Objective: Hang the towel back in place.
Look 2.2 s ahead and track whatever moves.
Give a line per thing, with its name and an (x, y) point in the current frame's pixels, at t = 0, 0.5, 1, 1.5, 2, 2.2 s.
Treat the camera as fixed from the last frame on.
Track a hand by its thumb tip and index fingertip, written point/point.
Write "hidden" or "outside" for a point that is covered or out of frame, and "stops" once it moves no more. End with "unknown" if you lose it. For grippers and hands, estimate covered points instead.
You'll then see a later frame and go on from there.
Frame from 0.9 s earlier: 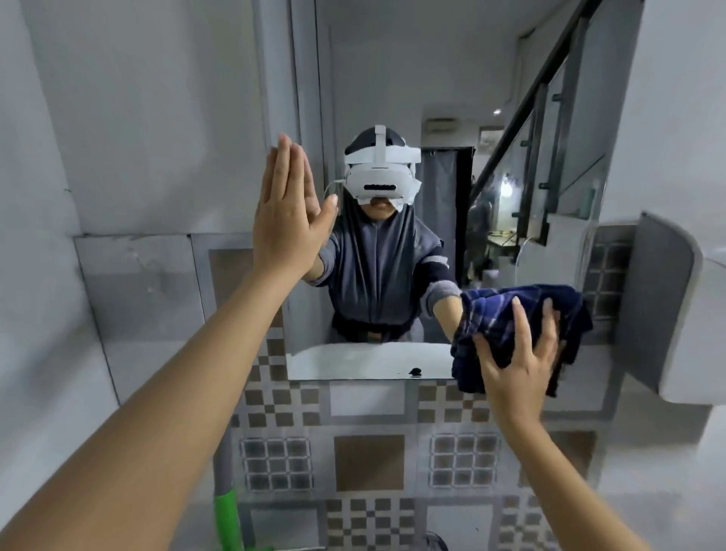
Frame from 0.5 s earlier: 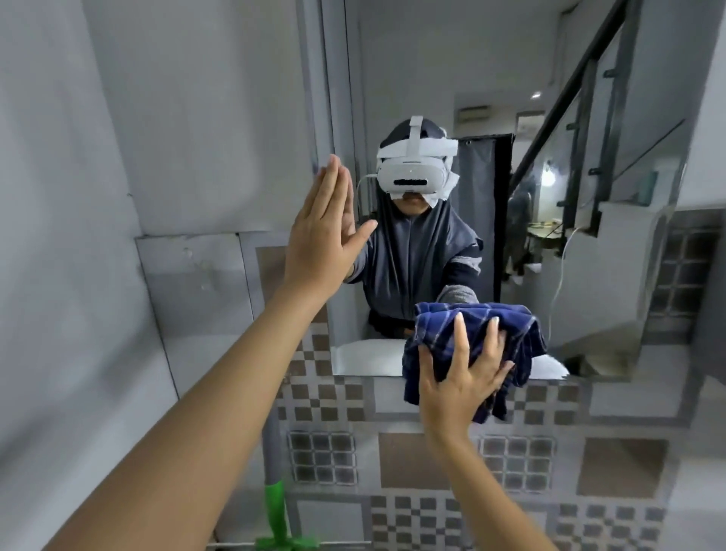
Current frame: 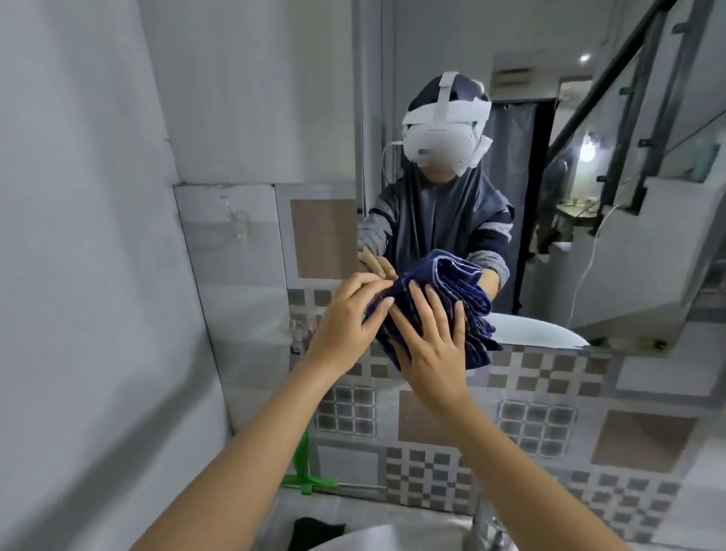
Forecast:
dark blue plaid towel: (437, 307) (439, 309) (406, 327) (359, 422) (290, 486) (245, 511)
left hand: (391, 296)/(392, 276) (380, 316)/(379, 305) (374, 291)/(380, 287) (335, 366)/(326, 347) (277, 402)/(289, 381) (262, 415)/(285, 396)
right hand: (397, 327)/(395, 294) (400, 329)/(397, 298) (413, 328)/(428, 287) (386, 367)/(379, 354) (330, 443)/(317, 414) (307, 436)/(298, 399)

